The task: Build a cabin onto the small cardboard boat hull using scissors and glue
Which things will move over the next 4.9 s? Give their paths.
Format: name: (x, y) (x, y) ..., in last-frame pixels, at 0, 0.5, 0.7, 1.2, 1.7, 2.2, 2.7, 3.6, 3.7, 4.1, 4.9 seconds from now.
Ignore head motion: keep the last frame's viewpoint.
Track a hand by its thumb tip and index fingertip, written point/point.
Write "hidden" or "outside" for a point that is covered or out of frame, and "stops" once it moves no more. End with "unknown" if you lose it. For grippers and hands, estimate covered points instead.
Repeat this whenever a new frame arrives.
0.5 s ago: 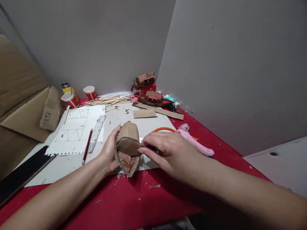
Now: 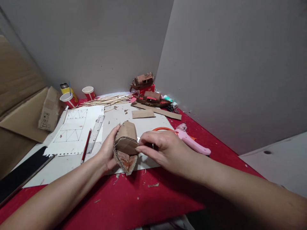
small cardboard boat with plain cabin: (126, 148) (120, 140) (125, 141) (128, 142) (132, 144) (130, 145) (126, 156) (129, 152) stops
right hand: (137, 147)/(144, 154) (139, 154)/(146, 152) (136, 154)/(143, 151) (132, 154)/(140, 146) (135, 148)/(136, 135) (134, 155)/(130, 120) (133, 166)/(121, 133) (134, 159)/(140, 160) (133, 159)/(140, 160) (135, 158)/(139, 158) (135, 158)/(142, 160)

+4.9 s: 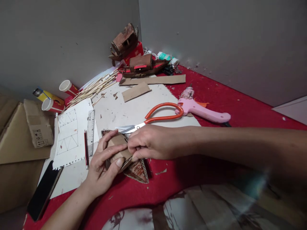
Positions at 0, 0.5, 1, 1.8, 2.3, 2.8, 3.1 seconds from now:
small cardboard boat with plain cabin: (123, 155) (123, 154) (123, 156) (123, 157) (121, 155) (118, 152) (114, 151)
left hand: (121, 157)/(129, 146) (125, 161)/(128, 146) (119, 167)/(119, 144) (122, 163)/(124, 150) (122, 162)/(112, 141) (119, 158)/(102, 137) (115, 159)/(99, 137)
right hand: (133, 157)/(140, 159) (133, 157)/(139, 156) (139, 158)/(134, 151) (128, 159)/(130, 157) (178, 112)/(178, 110) (198, 113)/(206, 111) (205, 114)/(203, 104)

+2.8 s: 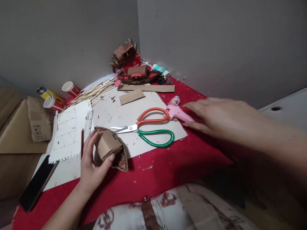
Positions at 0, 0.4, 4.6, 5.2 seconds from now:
small cardboard boat with plain cabin: (111, 148) (108, 147) (103, 151) (109, 145)
pink hot glue gun: (180, 114) (181, 113) (156, 113) (154, 118)
left hand: (111, 153)/(98, 133) (108, 155)/(96, 134) (111, 159)/(100, 144) (112, 149)/(106, 135)
right hand: (180, 118)/(187, 117) (186, 120)/(186, 111) (149, 124)/(140, 120) (149, 122)/(157, 119)

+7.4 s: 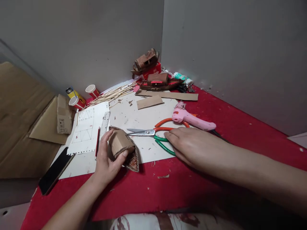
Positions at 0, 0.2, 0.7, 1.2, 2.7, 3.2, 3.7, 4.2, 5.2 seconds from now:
small cardboard boat with plain cabin: (122, 148) (115, 150) (109, 156) (112, 161) (115, 170) (116, 173) (117, 175) (116, 177) (116, 179)
scissors with orange and green handles: (157, 133) (156, 133) (156, 134) (157, 147) (159, 155) (160, 157) (158, 156) (161, 158) (163, 160)
left hand: (125, 150)/(113, 131) (116, 147)/(104, 129) (108, 150)/(99, 128) (111, 157)/(100, 128) (118, 164)/(101, 128) (119, 168)/(104, 128) (121, 170)/(106, 129) (120, 172)/(107, 129) (122, 174)/(107, 130)
right hand: (172, 143)/(168, 144) (169, 140)/(165, 138) (166, 140)/(165, 137) (156, 163)/(158, 150) (163, 162)/(170, 159) (165, 161)/(174, 160) (162, 164)/(165, 159) (165, 167)/(173, 164) (168, 168)/(176, 167)

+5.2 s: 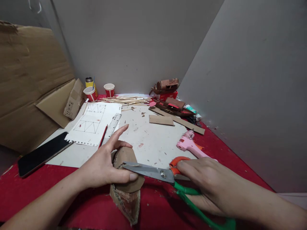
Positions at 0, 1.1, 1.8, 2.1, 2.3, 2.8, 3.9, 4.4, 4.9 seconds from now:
small cardboard boat with plain cabin: (126, 180) (123, 161) (135, 167) (135, 168) (136, 168) (138, 169) (128, 156) (133, 154) (135, 152)
scissors with orange and green handles: (173, 176) (163, 157) (167, 155) stops
left hand: (135, 176)/(126, 127) (126, 153)/(109, 115) (137, 168)/(124, 125) (139, 168)/(126, 128) (139, 167)/(129, 129) (137, 166)/(129, 130) (134, 175)/(117, 145) (135, 161)/(130, 133) (136, 157)/(136, 133)
right hand: (179, 185)/(188, 187) (170, 165)/(176, 165) (142, 175)/(136, 134) (141, 172)/(135, 133) (140, 173)/(135, 131) (139, 173)/(135, 129) (136, 173)/(134, 137) (142, 171)/(137, 154) (140, 170)/(137, 161)

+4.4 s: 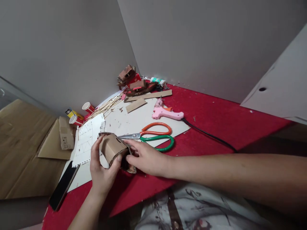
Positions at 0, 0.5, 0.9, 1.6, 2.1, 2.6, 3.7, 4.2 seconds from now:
small cardboard boat with plain cabin: (114, 151) (117, 148) (116, 148) (118, 153) (116, 160) (114, 159) (117, 160) (120, 162)
left hand: (118, 155)/(102, 138) (122, 150)/(110, 135) (121, 150)/(112, 137) (105, 145)/(100, 137) (106, 157)/(104, 152) (108, 157)/(109, 145) (110, 159)/(116, 148) (110, 157)/(117, 151)
right hand: (127, 158)/(119, 149) (127, 158)/(123, 153) (127, 158)/(122, 155) (131, 153)/(120, 152) (128, 156)/(124, 149) (118, 171)/(119, 147) (120, 156)/(118, 154) (118, 159)/(119, 153)

